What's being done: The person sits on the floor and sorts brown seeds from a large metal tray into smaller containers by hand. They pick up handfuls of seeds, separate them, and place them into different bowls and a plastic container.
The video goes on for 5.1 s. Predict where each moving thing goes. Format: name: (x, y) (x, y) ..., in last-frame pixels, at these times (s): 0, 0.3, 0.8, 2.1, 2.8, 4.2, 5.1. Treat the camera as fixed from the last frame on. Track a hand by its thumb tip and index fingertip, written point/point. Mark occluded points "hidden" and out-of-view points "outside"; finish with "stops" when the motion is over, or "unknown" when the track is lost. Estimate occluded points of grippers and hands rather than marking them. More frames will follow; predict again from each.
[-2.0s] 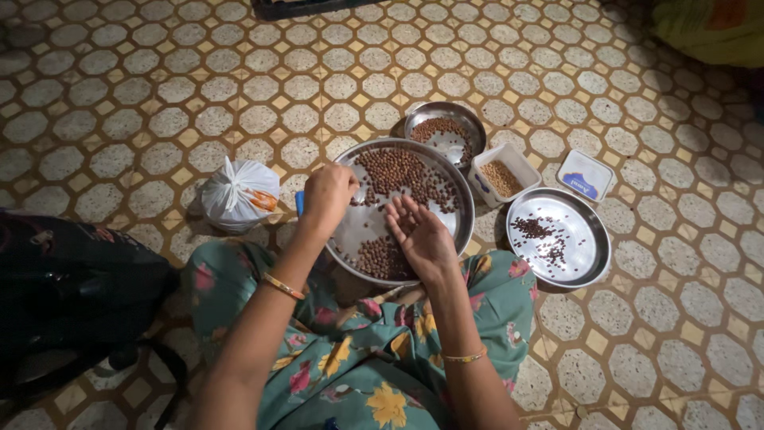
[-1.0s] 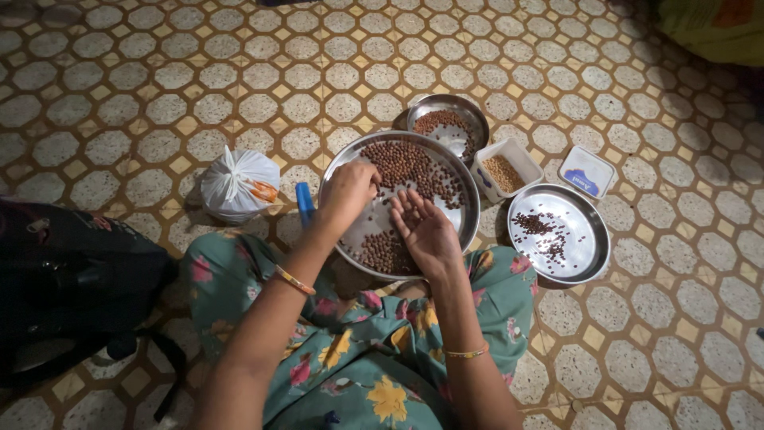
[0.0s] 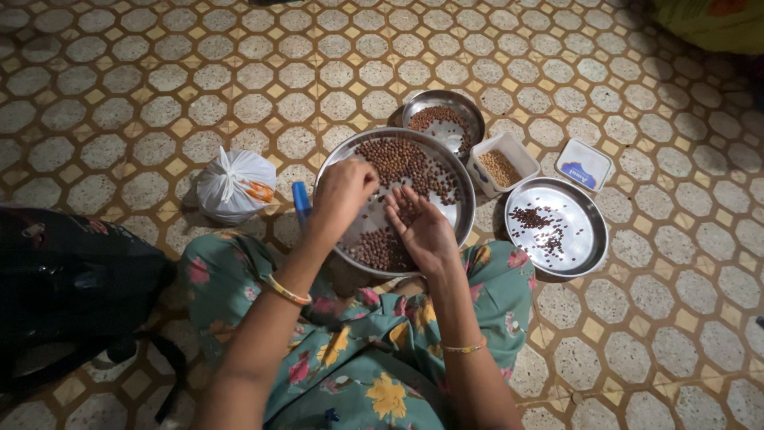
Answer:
handful of brown seeds: (407, 211) (408, 212) (410, 212) (409, 217) (436, 219) (416, 233) (444, 221)
left hand: (372, 184)/(370, 183) (357, 193)/(357, 193) (357, 194)/(356, 190) (389, 201)/(388, 198) (367, 219)/(364, 215) (373, 181)/(368, 163) (393, 209)/(387, 177)
right hand: (422, 199)/(405, 190) (422, 198)/(404, 188) (423, 198)/(405, 189) (422, 201)/(403, 193) (454, 209)/(436, 195) (434, 219)/(413, 206) (461, 210)/(443, 196)

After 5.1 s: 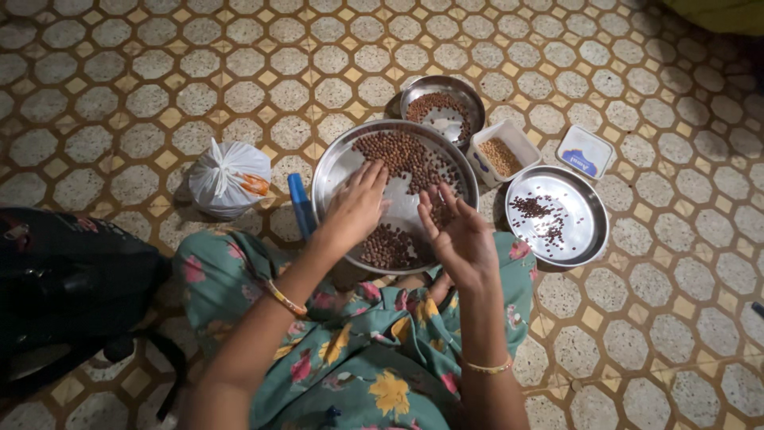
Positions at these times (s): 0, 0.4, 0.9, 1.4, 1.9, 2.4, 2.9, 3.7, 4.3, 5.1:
large round metal tray: (395, 197) (395, 197) (395, 197) (395, 197) (395, 197) (391, 190) (395, 182) (401, 166) (397, 176) (402, 234)
handful of brown seeds: (442, 213) (504, 157) (491, 150) (478, 144) hidden hidden hidden hidden hidden hidden
left hand: (388, 201)/(382, 168) (375, 202)/(373, 179) (371, 195)/(372, 182) (377, 199)/(375, 187) (381, 202)/(376, 189) (336, 168)/(319, 143) (324, 181)/(318, 149) (333, 174)/(314, 138) (331, 168)/(326, 162) (336, 213)/(315, 190)
right hand: (459, 201)/(441, 186) (517, 138)/(507, 139) (476, 154)/(473, 153) (489, 126)/(465, 135) (470, 116)/(468, 110) (453, 169)/(461, 157) (457, 163)/(456, 170) (457, 136)/(457, 160) (457, 135)/(456, 156) (482, 173)/(478, 172)

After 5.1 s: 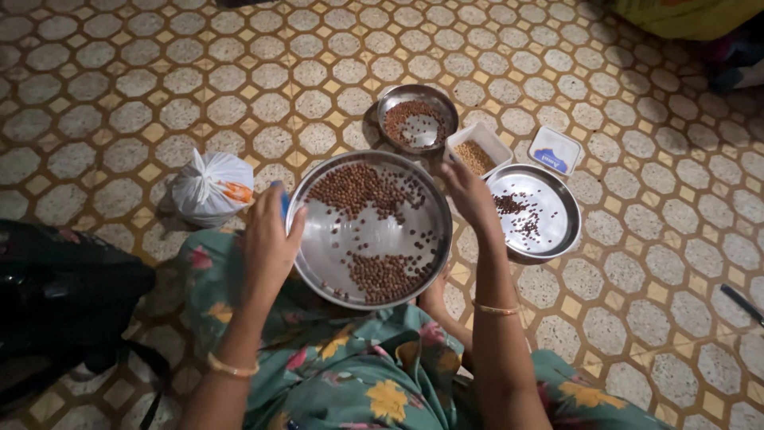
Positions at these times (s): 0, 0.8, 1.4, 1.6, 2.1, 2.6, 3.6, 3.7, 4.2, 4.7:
handful of brown seeds: hidden hidden hidden hidden (420, 200) (423, 199) (425, 200) (424, 199) (404, 211) (416, 206)
left hand: (301, 209)/(280, 188) (355, 210)/(352, 206) (370, 207)/(366, 199) (379, 203)/(375, 195) (351, 225)/(348, 218) (348, 221)/(343, 214) (345, 213)/(342, 204) (352, 210)/(353, 200) (377, 207)/(366, 200) (362, 238)/(356, 230)
right hand: (443, 168)/(441, 168) (427, 186)/(427, 171) (423, 180)/(406, 176) (419, 180)/(384, 184) (436, 179)/(414, 173) (437, 180)/(418, 174) (436, 181)/(421, 177) (435, 181)/(421, 177) (416, 188)/(397, 190) (431, 184)/(408, 180)

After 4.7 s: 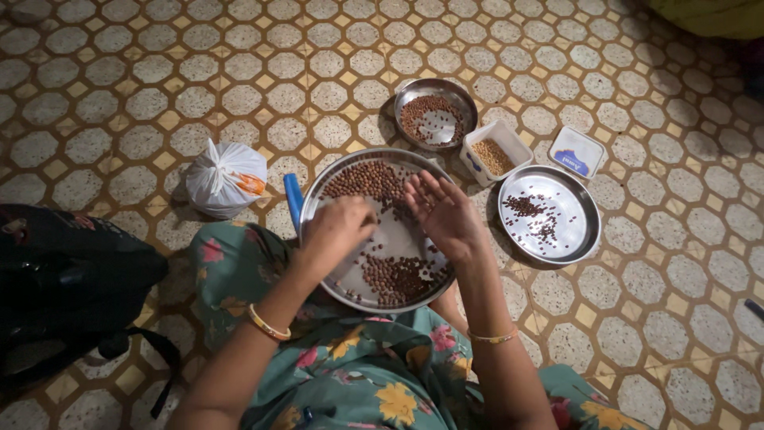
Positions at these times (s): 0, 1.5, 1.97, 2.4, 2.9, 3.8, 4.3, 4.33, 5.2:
handful of brown seeds: (427, 201) (424, 201) (422, 201) (398, 211) (409, 207) (391, 215) (406, 206) stops
left hand: (371, 231)/(366, 223) (355, 191)/(355, 188) (359, 206)/(352, 199) (367, 183)/(369, 181) (339, 191)/(336, 183) (371, 200)/(370, 185) (344, 219)/(336, 212) (340, 213)/(334, 208) (363, 189)/(363, 184)
right hand: (443, 179)/(421, 174) (438, 180)/(418, 176) (436, 181)/(418, 177) (412, 189)/(391, 189) (421, 188)/(403, 186) (404, 194)/(383, 194) (417, 189)/(400, 186) stops

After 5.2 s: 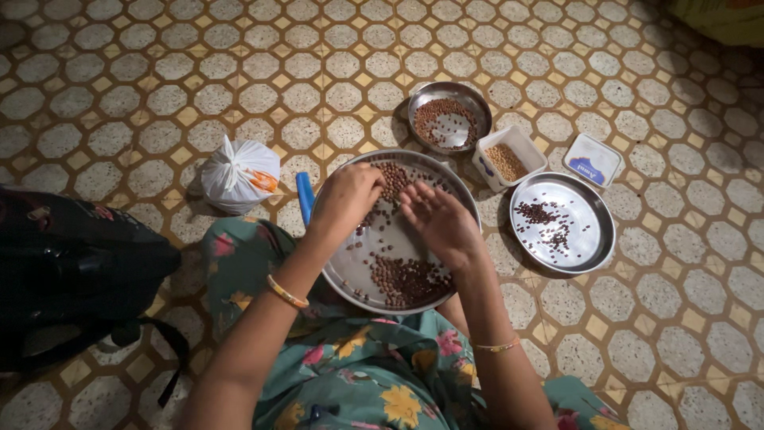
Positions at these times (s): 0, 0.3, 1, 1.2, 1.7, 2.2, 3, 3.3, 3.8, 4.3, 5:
handful of brown seeds: (424, 209) (427, 208) (428, 207) (434, 204) (432, 205) (431, 204) (431, 204) (434, 203) (426, 208) (453, 197) (430, 202)
left hand: (378, 189)/(377, 184) (367, 195)/(369, 191) (369, 192)/(383, 191) (370, 186)/(374, 181) (376, 202)/(374, 194) (383, 198)/(385, 194) (373, 205)/(367, 199) (373, 204)/(374, 188) (388, 207)/(387, 196) (388, 217)/(383, 204) (396, 187)/(393, 182)
right hand: (436, 190)/(418, 187) (443, 189)/(423, 185) (445, 188)/(424, 184) (450, 187)/(431, 181) (448, 187)/(429, 181) (448, 186)/(427, 180) (447, 186)/(427, 182) (450, 187)/(430, 182) (440, 189)/(420, 185) (471, 178)/(447, 170) (448, 182)/(426, 181)

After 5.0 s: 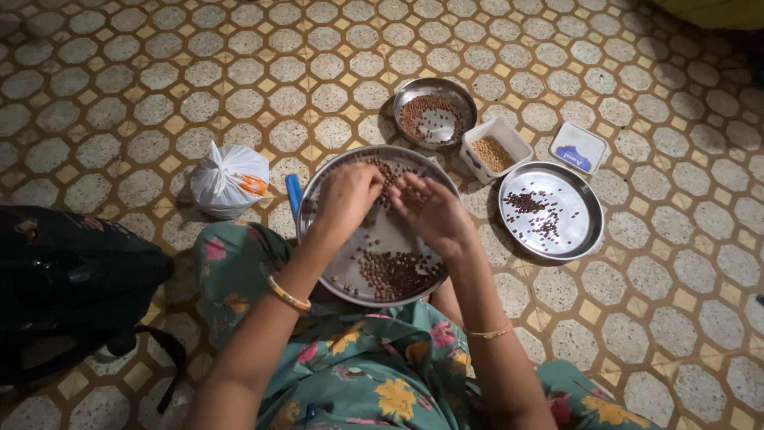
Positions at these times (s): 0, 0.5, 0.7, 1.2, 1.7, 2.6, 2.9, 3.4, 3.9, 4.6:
large round metal tray: (382, 226) (382, 226) (382, 226) (382, 226) (400, 237) (381, 214) (390, 221) (374, 229) (358, 233) (364, 225)
handful of brown seeds: (412, 199) (427, 193) (422, 196) (460, 182) (487, 152) hidden hidden hidden hidden hidden
left hand: (379, 187)/(376, 182) (371, 196)/(367, 192) (376, 199)/(372, 193) (372, 168)/(371, 165) (391, 164)/(392, 148) (375, 142)/(383, 133) (377, 151)/(387, 140) (346, 161)/(351, 151) (322, 165)/(323, 152) (335, 194)/(333, 190)
right hand: (428, 178)/(407, 179) (445, 174)/(423, 171) (437, 177)/(419, 175) (457, 159)/(449, 158) (490, 137)/(483, 136) (501, 91)/(491, 87) (534, 164)/(527, 163) (433, 180)/(435, 170) (410, 179)/(409, 166) (422, 190)/(424, 176)

